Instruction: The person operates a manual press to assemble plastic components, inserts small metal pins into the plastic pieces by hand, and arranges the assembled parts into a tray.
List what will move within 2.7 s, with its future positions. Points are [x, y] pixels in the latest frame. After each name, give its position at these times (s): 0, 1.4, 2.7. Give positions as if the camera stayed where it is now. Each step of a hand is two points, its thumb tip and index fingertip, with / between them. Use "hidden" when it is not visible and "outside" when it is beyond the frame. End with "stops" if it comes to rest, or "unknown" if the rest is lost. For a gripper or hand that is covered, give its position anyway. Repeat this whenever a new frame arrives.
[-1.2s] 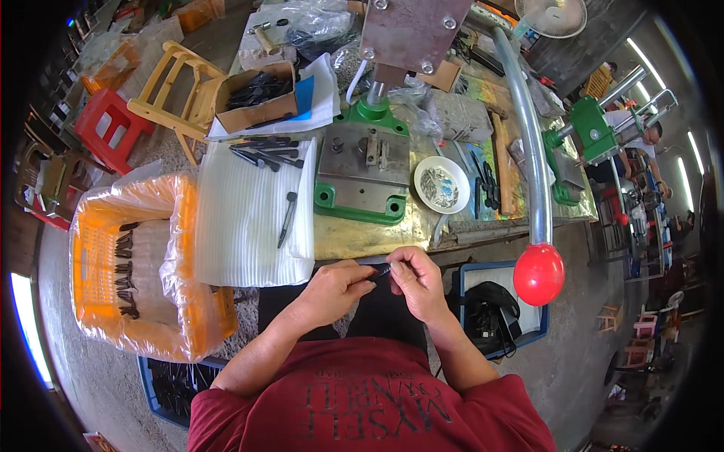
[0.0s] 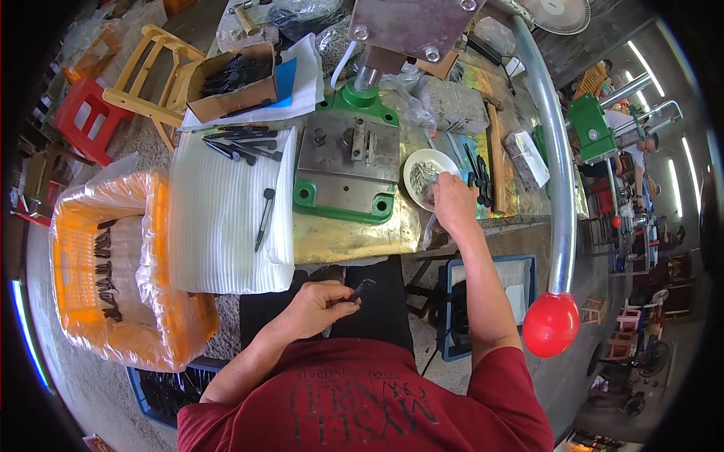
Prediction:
long black plastic piece: [359, 292] [338, 236] [328, 238]
left hand: [355, 307]/[355, 302] [353, 250]/[357, 243] [339, 247]/[345, 241]
right hand: [440, 188]/[443, 185] [402, 243]/[411, 226] [372, 265]/[383, 249]

